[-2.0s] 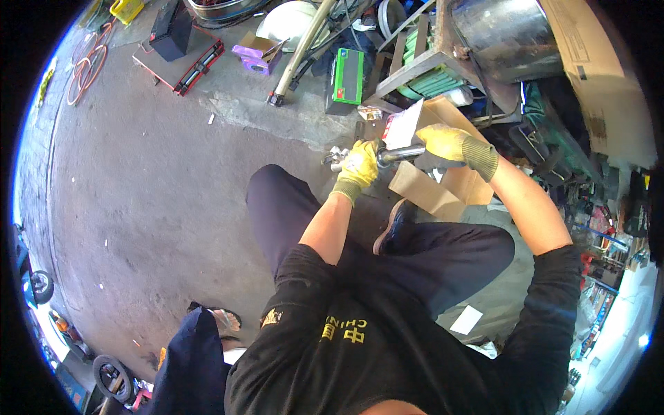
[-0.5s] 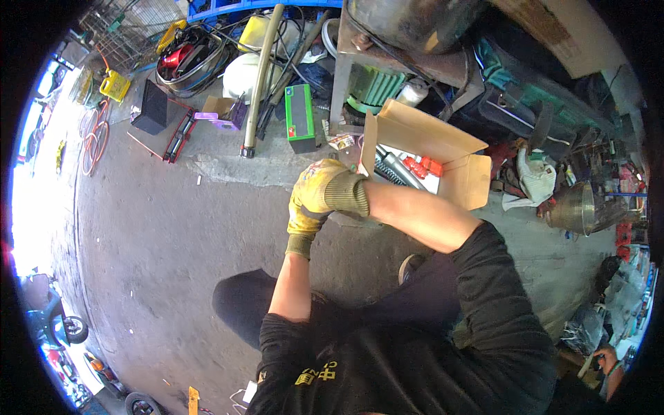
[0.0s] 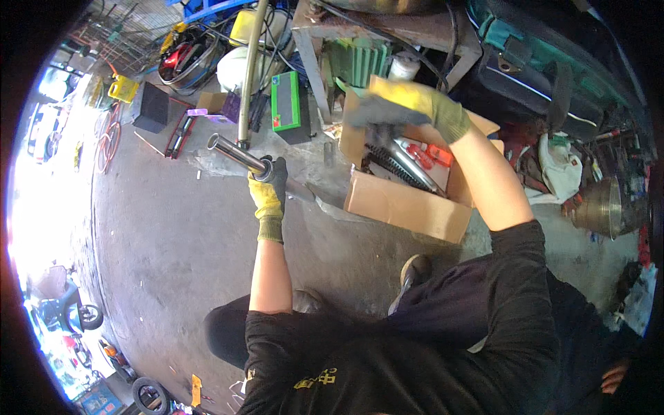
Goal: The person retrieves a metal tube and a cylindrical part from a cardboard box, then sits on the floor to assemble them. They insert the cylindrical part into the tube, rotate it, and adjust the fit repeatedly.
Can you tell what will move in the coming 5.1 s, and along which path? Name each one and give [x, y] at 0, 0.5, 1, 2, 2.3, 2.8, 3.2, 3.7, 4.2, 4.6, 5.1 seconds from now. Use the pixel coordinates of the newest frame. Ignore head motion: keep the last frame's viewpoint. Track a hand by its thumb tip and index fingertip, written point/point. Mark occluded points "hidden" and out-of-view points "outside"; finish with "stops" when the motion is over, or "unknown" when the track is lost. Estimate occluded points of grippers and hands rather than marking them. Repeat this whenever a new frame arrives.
silver fork leg with chrome tube: [270, 170] [273, 202] [272, 216] stops
silver fork leg with chrome tube: [411, 165] hidden hidden hidden [441, 167] [333, 171] [296, 206] [290, 200] stops
left hand: [279, 160]/[269, 160] [289, 195]/[276, 200] [272, 194]/[260, 199] [364, 170]/[358, 167] [367, 150]/[366, 148] [345, 177]/[313, 117] [312, 193]/[303, 183] [310, 187]/[296, 181] [317, 192]/[298, 184] stops
right hand: [352, 125]/[356, 134] [371, 133]/[370, 129] [374, 144]/[378, 141] [365, 156]/[372, 150] [427, 134]/[426, 131] [327, 170]/[306, 158] [275, 213]/[267, 204] [262, 203]/[253, 199] [254, 202]/[243, 196] [266, 189]/[257, 182] [265, 197]/[256, 188]

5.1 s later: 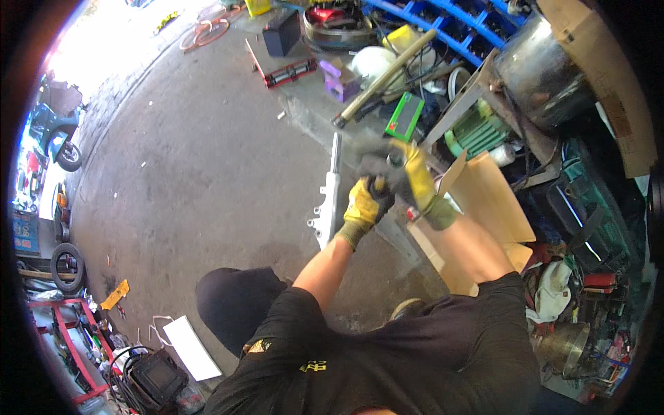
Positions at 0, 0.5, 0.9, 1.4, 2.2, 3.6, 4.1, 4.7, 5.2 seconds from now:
silver fork leg with chrome tube: [381, 183] [387, 183] [384, 190] [389, 190] [378, 190] [391, 197] [397, 185] [409, 187] [420, 191]
left hand: [393, 192]/[386, 182] [399, 190]/[384, 174] [389, 192]/[382, 182] [392, 193]/[386, 179] [385, 200]/[380, 188] [397, 198]/[395, 186] [404, 192]/[403, 175] [410, 194]/[411, 172] [428, 194]/[423, 184]
right hand: [373, 168]/[368, 156] [374, 165]/[369, 151] [371, 169]/[369, 160] [374, 168]/[374, 158] [369, 177]/[366, 167] [383, 175]/[377, 167] [394, 155]/[388, 144] [424, 170]/[413, 157] [460, 144]/[453, 135]

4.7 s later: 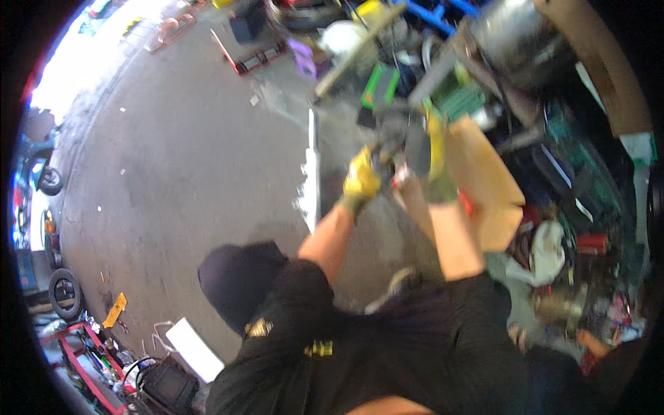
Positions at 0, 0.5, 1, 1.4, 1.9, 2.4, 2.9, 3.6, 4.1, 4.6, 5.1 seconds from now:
silver fork leg with chrome tube: [384, 158] [395, 160] [385, 170] [236, 154] [267, 158] [292, 165] [318, 209] [346, 214] [341, 196] [335, 219] [337, 220]
left hand: [386, 165]/[384, 142] [405, 163]/[398, 153] [387, 175]/[376, 167] [266, 166]/[266, 152] [304, 181]/[297, 174] [329, 170]/[328, 154] [327, 210]/[321, 200] [359, 249]/[349, 238] [355, 228]/[346, 218] [350, 255]/[337, 240] [348, 256]/[342, 240]
right hand: [396, 138]/[383, 127] [430, 109]/[422, 100] [427, 100]/[412, 101] [306, 149]/[279, 156] [302, 173]/[287, 170] [338, 153]/[323, 147] [339, 154]/[315, 165] [346, 153]/[325, 163] [358, 145]/[341, 143] [333, 146]/[322, 159] [336, 152]/[329, 160]

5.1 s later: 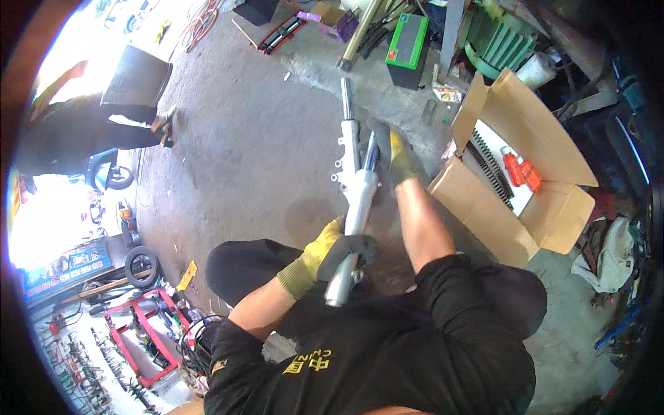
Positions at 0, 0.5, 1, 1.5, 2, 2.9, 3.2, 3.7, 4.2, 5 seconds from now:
silver fork leg with chrome tube: [360, 202] [366, 205] [368, 199] [364, 204] [367, 199] [367, 208] [367, 197] [374, 177] [370, 166] [369, 152]
left hand: [366, 244]/[368, 223] [372, 243]/[372, 228] [375, 239]/[374, 219] [373, 245]/[371, 221] [372, 236]/[371, 221] [377, 256]/[377, 232] [386, 237]/[378, 220] [390, 209]/[387, 193] [388, 173]/[383, 157] [392, 144]/[388, 127]
right hand: [371, 122]/[368, 129] [376, 122]/[373, 131] [377, 117]/[374, 126] [369, 121]/[364, 132] [371, 124]/[366, 132] [372, 122]/[367, 133] [366, 77]/[365, 78] [381, 99]/[357, 83] [328, 176]/[316, 157] [503, 139]/[492, 130]

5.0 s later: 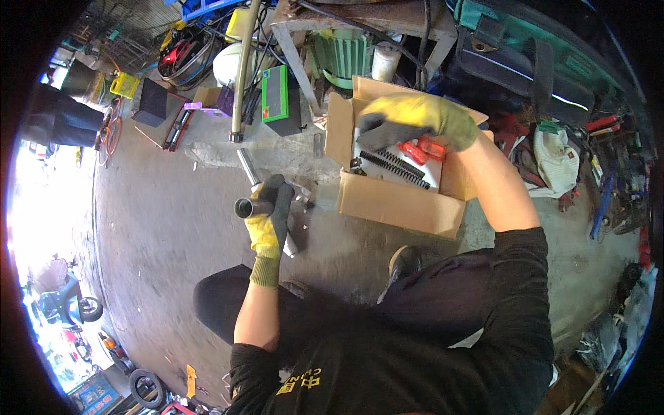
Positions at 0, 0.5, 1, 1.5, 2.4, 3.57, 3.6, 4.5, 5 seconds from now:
silver fork leg with chrome tube: [272, 205] [280, 213] [269, 201] [270, 208] [295, 165] [282, 186] [283, 183] [284, 186] [287, 179]
left hand: [286, 190]/[278, 178] [287, 202]/[286, 192] [276, 188]/[269, 175] [277, 194]/[271, 182] [304, 161]/[304, 150] [297, 168]/[296, 155] [297, 165]/[296, 154] [295, 166]/[290, 154] [294, 165]/[294, 157]
right hand: [366, 138]/[357, 135] [352, 164]/[354, 161] [369, 161]/[368, 157] [353, 157]/[357, 155] [291, 161]/[256, 131] [257, 178]/[259, 153] [261, 172]/[261, 144] [233, 189]/[227, 166] [274, 166]/[250, 141]

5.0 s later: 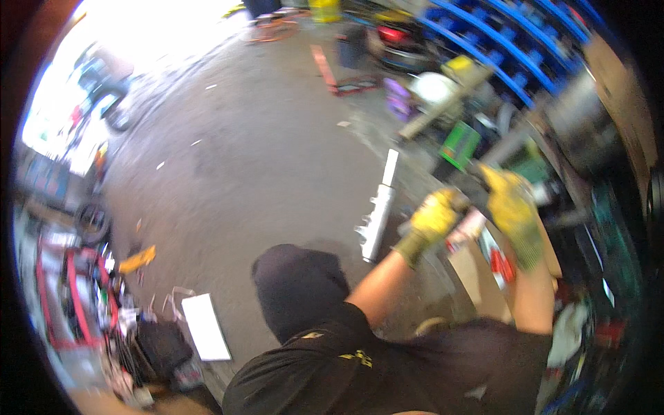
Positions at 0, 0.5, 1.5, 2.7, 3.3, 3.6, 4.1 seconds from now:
left hand: [464, 208]/[462, 203] [458, 208]/[458, 203] [456, 211]/[459, 205] [479, 218]/[478, 203] [472, 217]/[474, 206] [470, 222]/[469, 211] [458, 233]/[470, 231]
right hand: [481, 202]/[483, 175] [470, 198]/[474, 181] [465, 201]/[473, 191] [492, 210]/[493, 184] [483, 213]/[483, 190] [485, 216]/[476, 197] [471, 218]/[465, 202]

